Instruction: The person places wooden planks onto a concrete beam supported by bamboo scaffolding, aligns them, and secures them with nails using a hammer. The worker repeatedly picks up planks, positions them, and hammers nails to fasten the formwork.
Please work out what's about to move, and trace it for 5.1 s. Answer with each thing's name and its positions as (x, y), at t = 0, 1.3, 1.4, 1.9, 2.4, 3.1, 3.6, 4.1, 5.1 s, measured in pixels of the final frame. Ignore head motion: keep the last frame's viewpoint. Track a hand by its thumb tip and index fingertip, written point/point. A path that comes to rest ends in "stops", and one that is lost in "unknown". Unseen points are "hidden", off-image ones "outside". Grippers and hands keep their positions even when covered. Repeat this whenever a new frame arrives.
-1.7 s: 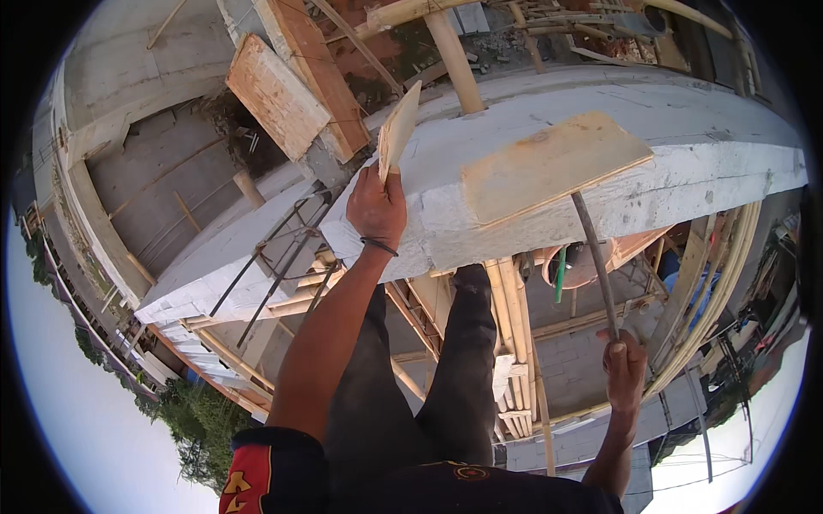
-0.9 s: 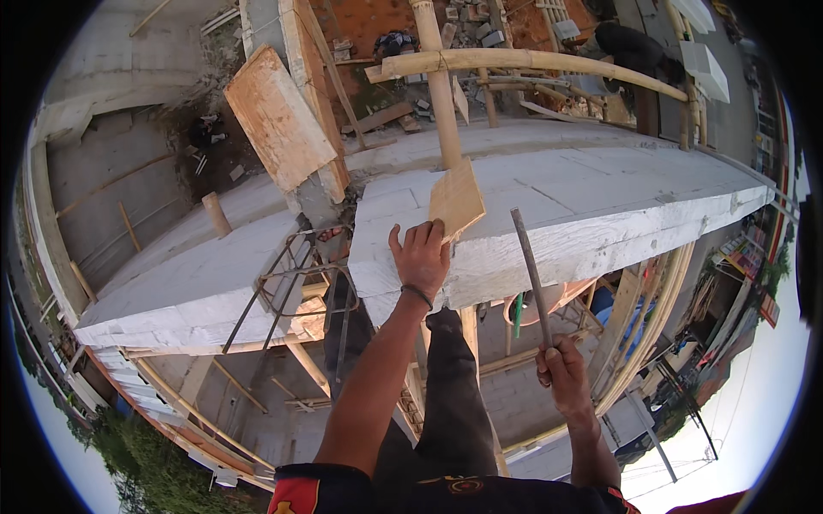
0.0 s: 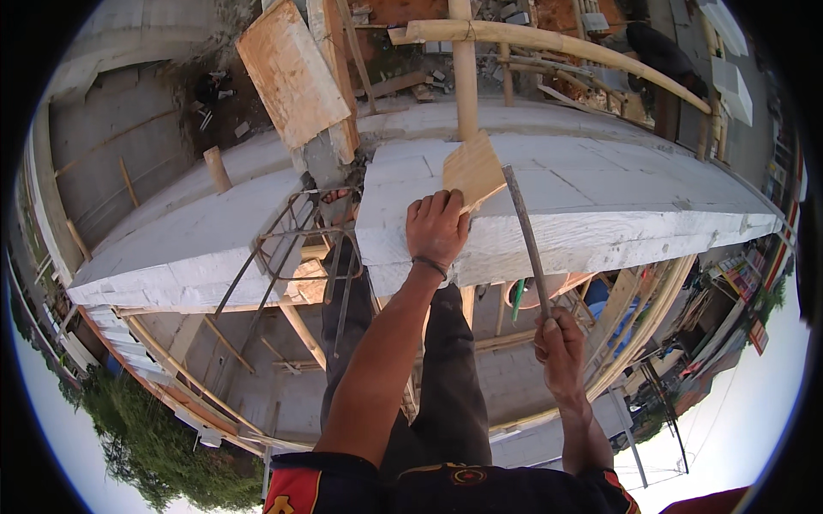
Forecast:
small plywood piece: (473, 172) (474, 187) (463, 147) (467, 149) (483, 158) (479, 205) (451, 163) (426, 142) (409, 132)
steel rod: (529, 244) (366, 161) (352, 164) (341, 170) (346, 168) (384, 153) (598, 327) (544, 293) (527, 293)
left hand: (463, 213)/(459, 195) (472, 211)/(464, 200) (472, 209)/(465, 200) (479, 209)/(475, 193) (485, 214)/(479, 199) (468, 212)/(461, 197) (434, 194)/(423, 188) (419, 174)/(395, 163) (407, 167)/(380, 155)
right hand: (550, 321)/(539, 325) (404, 156)/(406, 157) (388, 161)/(388, 162) (363, 171)/(367, 169) (369, 172)/(371, 169) (433, 162)/(430, 158) (570, 347)/(559, 348) (534, 314)/(532, 313) (507, 295)/(508, 295)

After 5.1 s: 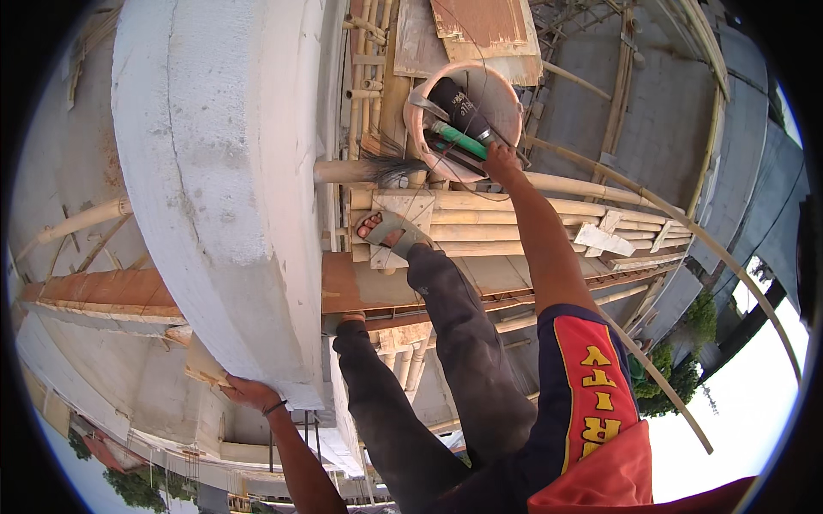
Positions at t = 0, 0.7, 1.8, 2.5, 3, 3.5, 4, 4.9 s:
small plywood piece: (203, 362) (202, 364) (215, 332) (224, 326) stops
green-handled claw hammer: (459, 139) (472, 160) (501, 111) (226, 79) (222, 96) stops
left hand: (222, 374)/(225, 371) (224, 369)/(223, 371) (233, 363)/(237, 360) (240, 359)/(242, 355) (245, 356)/(247, 354) (248, 349)/(240, 347) (250, 344)/(240, 344) (252, 341)/(242, 342)
right hand: (490, 156)/(494, 152) (492, 193)/(504, 192) (504, 186)/(523, 168) (329, 219)/(347, 163) (404, 337)/(399, 324) (183, 265)/(174, 252) (203, 300)/(198, 288) (193, 266)/(190, 254)

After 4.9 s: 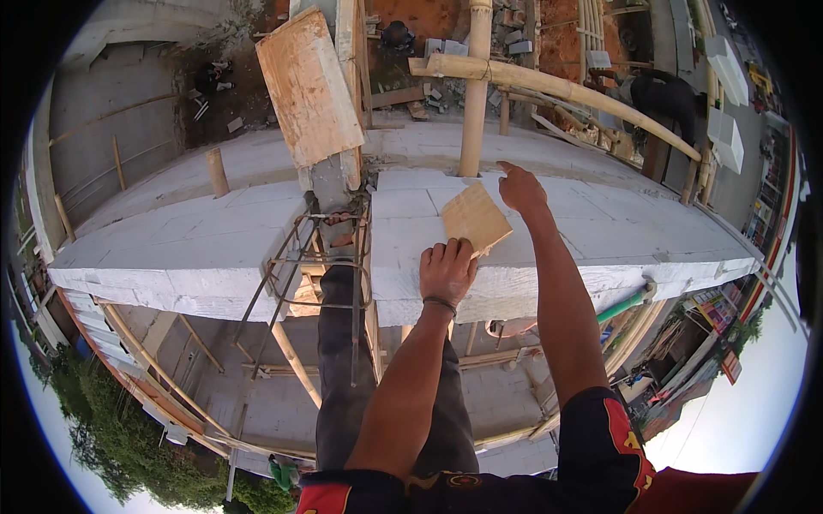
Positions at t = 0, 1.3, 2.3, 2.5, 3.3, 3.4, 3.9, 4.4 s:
small plywood piece: (476, 220) (473, 219) (474, 219) (473, 219) (473, 219) (471, 219) (451, 204) (418, 168)
left hand: (467, 258)/(464, 245) (459, 256)/(457, 242) (462, 255)/(460, 243) (463, 256)/(460, 244) (459, 254)/(455, 242) (456, 253)/(453, 240) (433, 230)/(417, 225) (410, 206)/(385, 187)
right hand: (507, 182)/(502, 164) (529, 244)/(532, 241) (531, 243)/(532, 245) (532, 244)/(531, 244) (527, 242)/(529, 246) (526, 242)/(529, 247) (509, 322)/(522, 320) (507, 320)/(503, 319)

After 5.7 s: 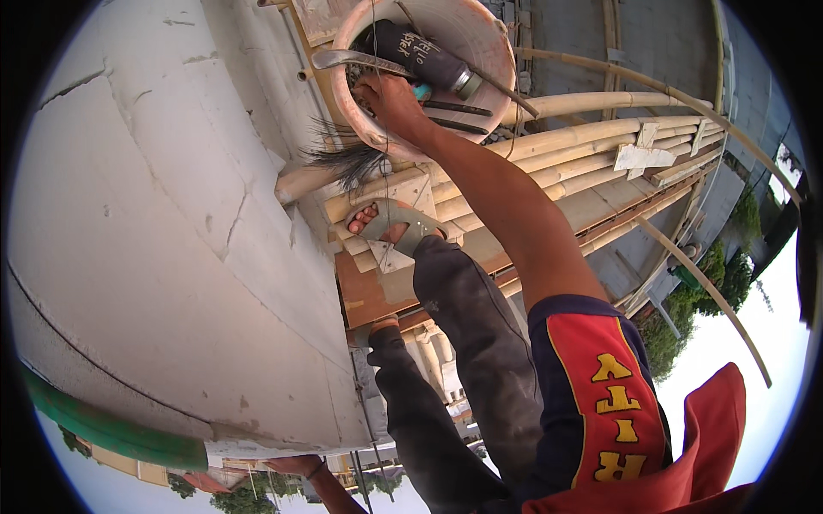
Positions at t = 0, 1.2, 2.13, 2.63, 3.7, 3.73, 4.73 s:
small plywood piece: hidden (245, 406) (222, 399) (278, 356) (294, 311) (294, 311) (287, 306)
small nail: hidden hidden (221, 465) (264, 349) hidden hidden hidden
left hand: (273, 440)/(260, 440) (275, 433)/(279, 422) (239, 407)/(236, 400) (297, 365)/(292, 361) (324, 332)/(309, 324) (324, 332)/(309, 324) (292, 313)/(288, 303)
right hand: (363, 93)/(363, 89) (475, 79)/(475, 77) (226, 469)/(227, 457) (262, 354)/(262, 339) (303, 313)/(301, 296) stops

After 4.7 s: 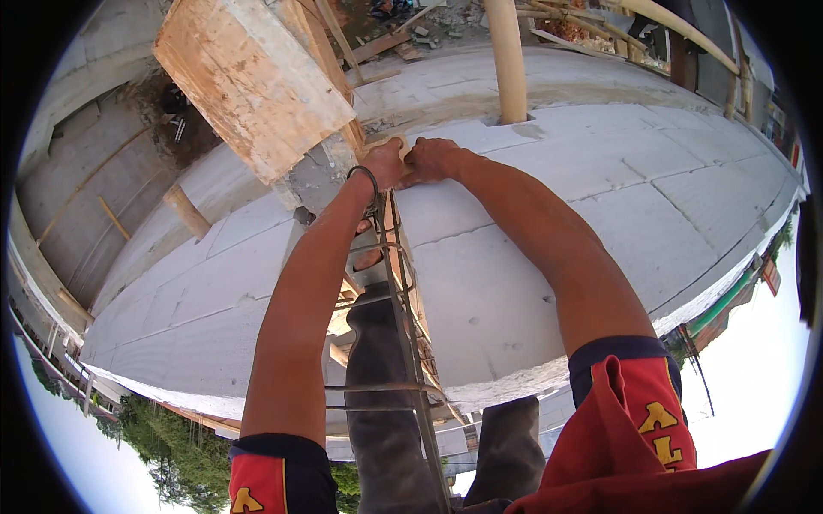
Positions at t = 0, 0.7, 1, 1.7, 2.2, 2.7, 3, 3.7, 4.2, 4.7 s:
green-handled claw hammer: (720, 306) (720, 306) (720, 306) (720, 306) (720, 306) (720, 306) (720, 306) (782, 227) (434, 97) (418, 103)
left hand: (398, 161)/(402, 151) (419, 172)/(413, 164) (428, 164)/(414, 159) (410, 165)/(405, 150) (412, 165)/(403, 164) (396, 158)/(392, 161) (396, 158)/(390, 161) (402, 159)/(399, 155) stops
right hand: (401, 188)/(417, 169) (315, 202)/(316, 198) (328, 202)/(333, 200) (399, 124)/(410, 124) (401, 145)/(407, 140) (512, 152)/(526, 127) (751, 285)/(744, 294) (774, 239)/(763, 237) (459, 113)/(469, 105) (434, 119)/(440, 107)

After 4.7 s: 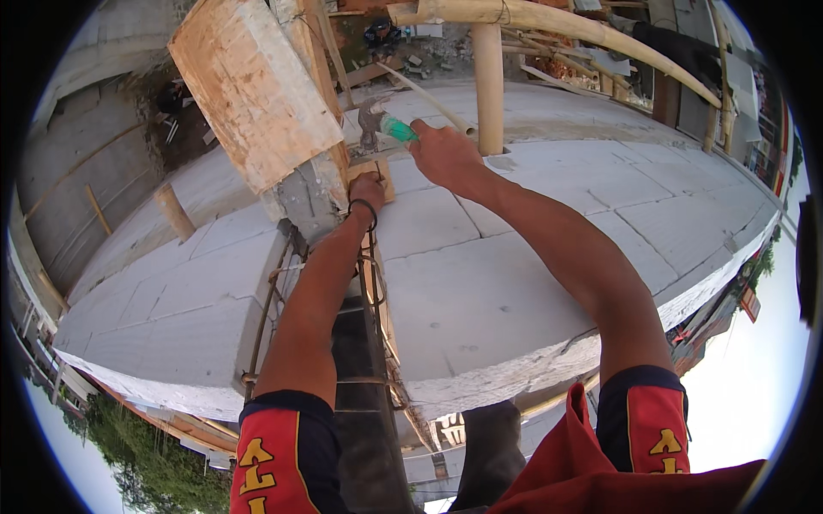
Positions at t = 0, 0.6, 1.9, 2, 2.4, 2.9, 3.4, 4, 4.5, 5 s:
green-handled claw hammer: (401, 131) (401, 149) (401, 143) (403, 148) (393, 148) (400, 103) (401, 165) (406, 109) (639, 156) (720, 287)
left hand: (385, 180)/(381, 179) (386, 180)/(381, 183) (375, 211)/(376, 209) (372, 210)/(376, 206) (371, 210)/(377, 205) (371, 211)/(375, 207) (373, 212)/(374, 209) (371, 212)/(373, 210) (356, 202)/(357, 202) (370, 148)/(364, 137)
right hand: (414, 147)/(420, 136) (408, 151)/(414, 139) (413, 156)/(421, 146) (416, 156)/(423, 145) (408, 161)/(417, 149) (408, 151)/(420, 139) (405, 161)/(415, 149) (416, 136)/(428, 124) (646, 200)/(658, 195) (718, 279)/(717, 282)

